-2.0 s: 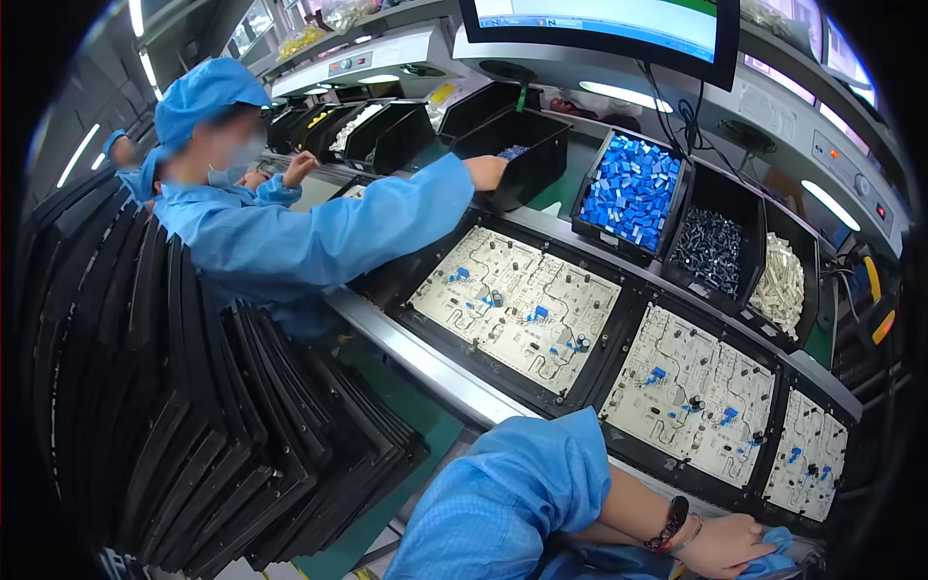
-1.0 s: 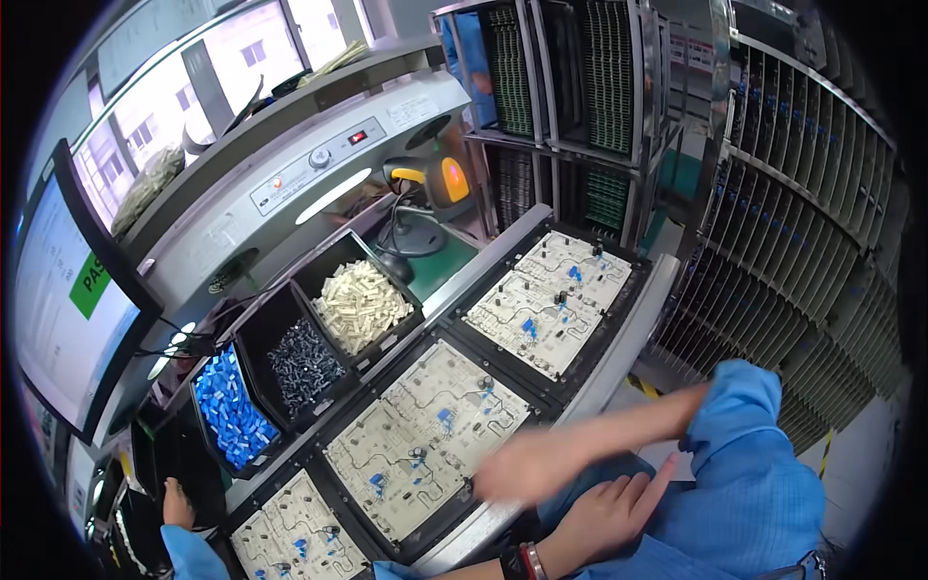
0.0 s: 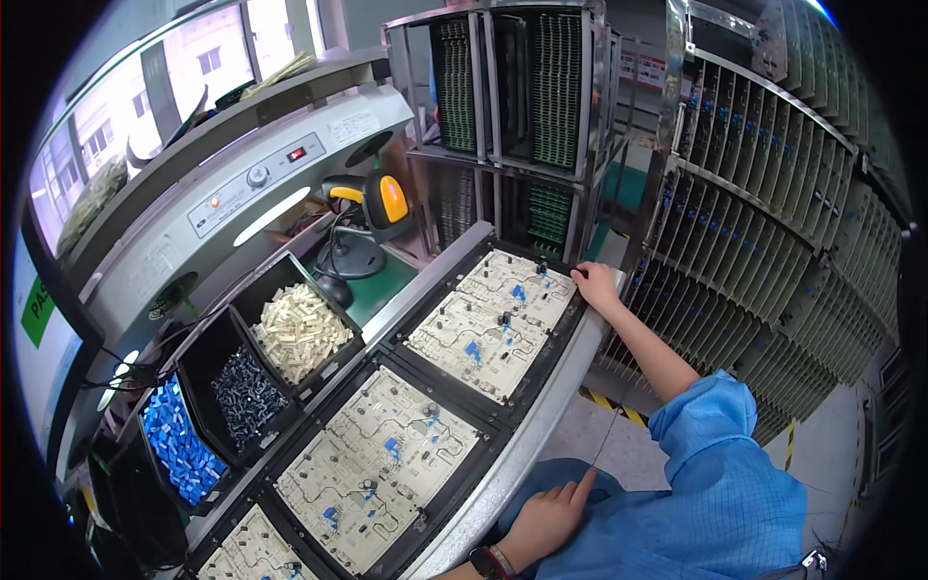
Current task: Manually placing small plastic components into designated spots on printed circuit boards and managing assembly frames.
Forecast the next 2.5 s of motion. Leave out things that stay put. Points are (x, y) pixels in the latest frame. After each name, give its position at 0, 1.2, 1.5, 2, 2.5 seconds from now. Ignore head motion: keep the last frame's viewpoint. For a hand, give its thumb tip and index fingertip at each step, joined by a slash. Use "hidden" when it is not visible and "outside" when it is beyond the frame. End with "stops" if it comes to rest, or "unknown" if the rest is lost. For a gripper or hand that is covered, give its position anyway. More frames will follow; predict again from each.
black carrier frame with circuit board: (490, 322) (521, 288) (513, 296) (506, 300) (503, 302)
left hand: (580, 513)/(591, 469) (608, 471)/(606, 434) (606, 466)/(605, 431) (601, 455)/(602, 421) (557, 459)/(544, 441)
right hand: (572, 272)/(577, 269) (599, 243)/(595, 243) (592, 248)/(588, 250) (585, 251)/(581, 255) (582, 253)/(579, 256)

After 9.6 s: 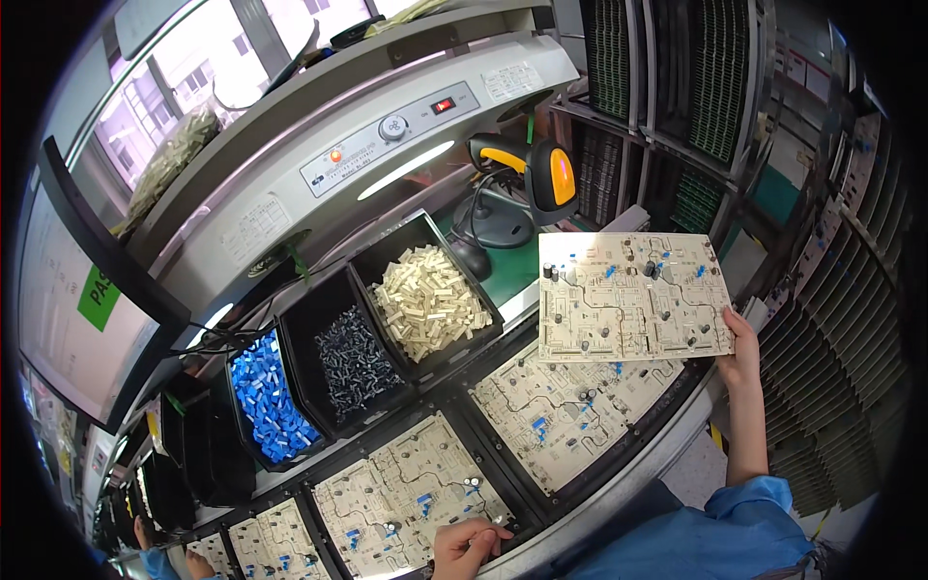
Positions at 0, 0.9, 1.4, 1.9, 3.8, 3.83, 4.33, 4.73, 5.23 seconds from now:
cream printed circuit board: (634, 296) (625, 309) (297, 504) outside (394, 540) (395, 553) (405, 506) outside outside
left hand: (489, 525)/(506, 536) (553, 519)/(525, 463) outside outside unknown
right hand: (726, 307)/(712, 301) (730, 351)/(732, 308) (534, 465)/(465, 406) (504, 491)/(449, 520) (509, 503)/(439, 507) (515, 516)/(443, 522) (516, 476)/(457, 480) outside/(449, 577) outside

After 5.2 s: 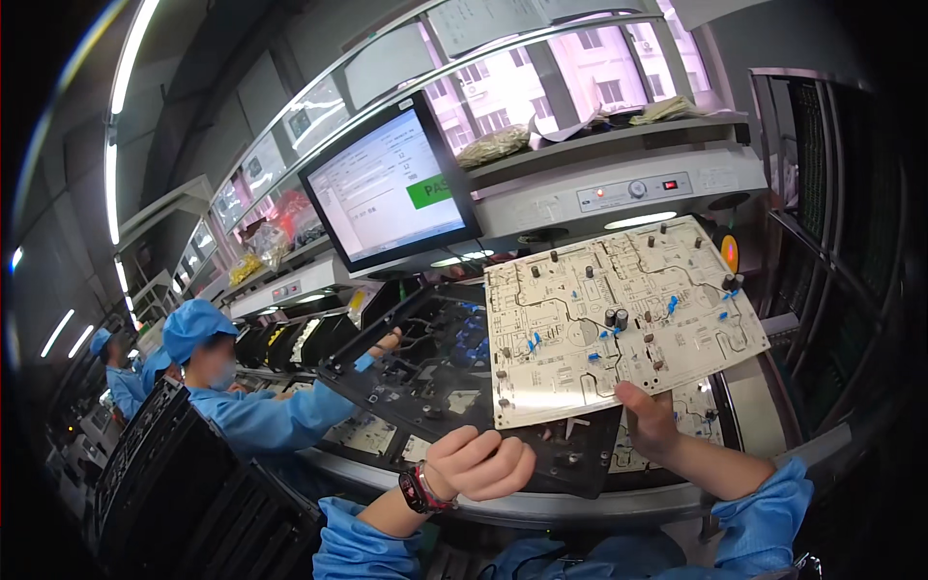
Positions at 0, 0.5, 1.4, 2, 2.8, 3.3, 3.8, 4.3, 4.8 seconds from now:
cream printed circuit board: (616, 322) (767, 332) (749, 425) (755, 424) (753, 428) (710, 442) (662, 461) (647, 488) (642, 486)
black carrier frame: (442, 380) (597, 370) (628, 504) (619, 500) (611, 491) (597, 484) (597, 484) (636, 483) (637, 482)
left hand: (513, 449)/(524, 452) (703, 497)/(704, 486) outside/(693, 579) outside/(697, 570) (545, 464)/(536, 428) (550, 457)/(541, 431) (560, 475)/(574, 460) (565, 474)/(550, 449) (571, 480)/(547, 456)
right hand: (622, 390)/(622, 347) (779, 408)/(754, 386) (749, 491)/(735, 461) (752, 493)/(769, 452) (758, 490)/(779, 444) (716, 509)/(735, 459) (700, 538)/(712, 484) (744, 497)/(756, 475) (734, 499)/(752, 457)

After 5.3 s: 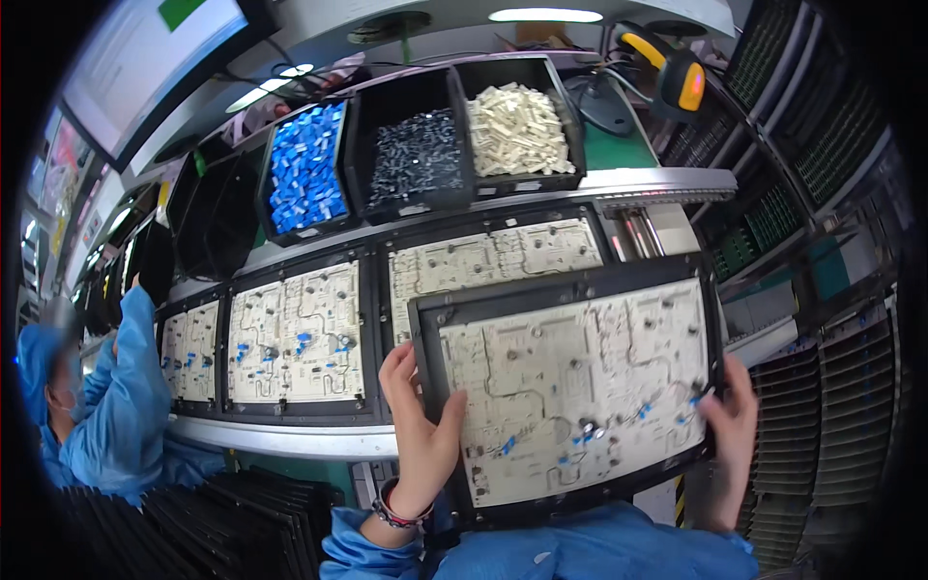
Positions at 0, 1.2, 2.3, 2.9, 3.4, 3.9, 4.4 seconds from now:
cream printed circuit board: (577, 391) (699, 279) (686, 275) (695, 271) (701, 269) stops
black carrier frame: (573, 391) (698, 279) (693, 273) (700, 270) stops
left hand: (462, 397)/(420, 348) (656, 262)/(599, 232) (646, 385)/(668, 345) (646, 374)/(666, 340) (643, 357)/(663, 336) (659, 316)/(670, 302) (609, 232)/(625, 212)
right hand: (704, 398)/(720, 353) (766, 261)/(767, 252) (756, 277)/(762, 248) (741, 329)/(733, 305) (738, 320)/(737, 311) (774, 317)/(769, 298) (776, 283)/(772, 276)

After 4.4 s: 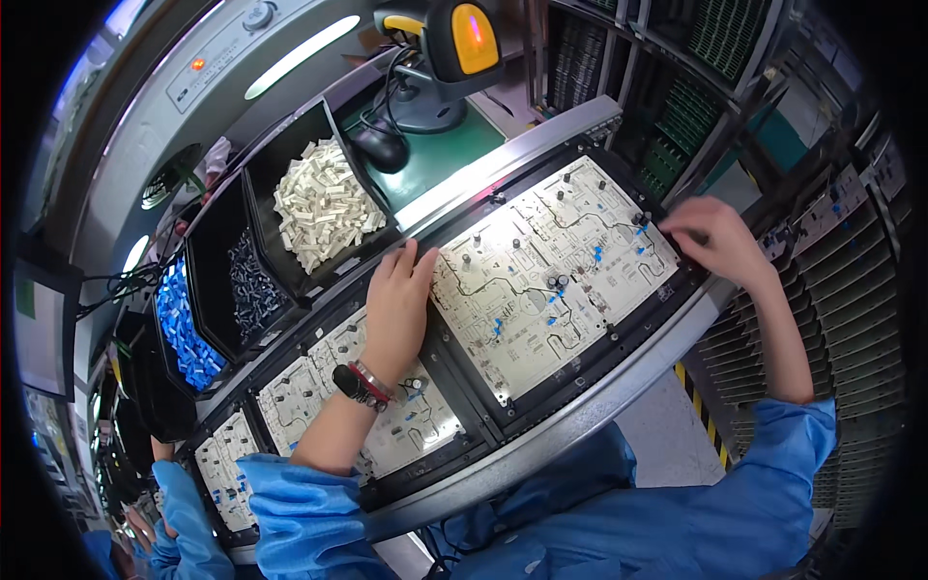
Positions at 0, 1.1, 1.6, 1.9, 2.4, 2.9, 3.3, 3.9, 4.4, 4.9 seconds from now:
cream printed circuit board: (551, 275) (551, 265) (567, 255) (571, 254) (527, 287) (509, 298) stops
black carrier frame: (551, 280) (552, 271) (567, 259) (571, 259) (530, 289) (512, 303) stops
small blue plastic component: hidden hidden hidden hidden hidden hidden hidden (326, 313) (455, 311) (477, 321)
small white plastic connector: hidden hidden hidden hidden hidden hidden (343, 180) (522, 253) (519, 256) hidden
left hand: (420, 279)/(429, 248) (455, 265)/(452, 256) (450, 267)/(448, 260) (452, 274)/(448, 252) (431, 286)/(436, 254) (209, 321)/(196, 309) (201, 310)/(198, 310) (319, 316)/(317, 295) (449, 322)/(452, 304) (473, 327)/(477, 311)
right hand: (674, 238)/(665, 231) (553, 165)/(535, 159) (609, 137)/(593, 118) (606, 131)/(601, 120) (570, 128)/(559, 112) (362, 204)/(356, 194) (352, 187)/(346, 175) (552, 268)/(528, 256) (546, 273)/(533, 262) (536, 240)/(527, 236)

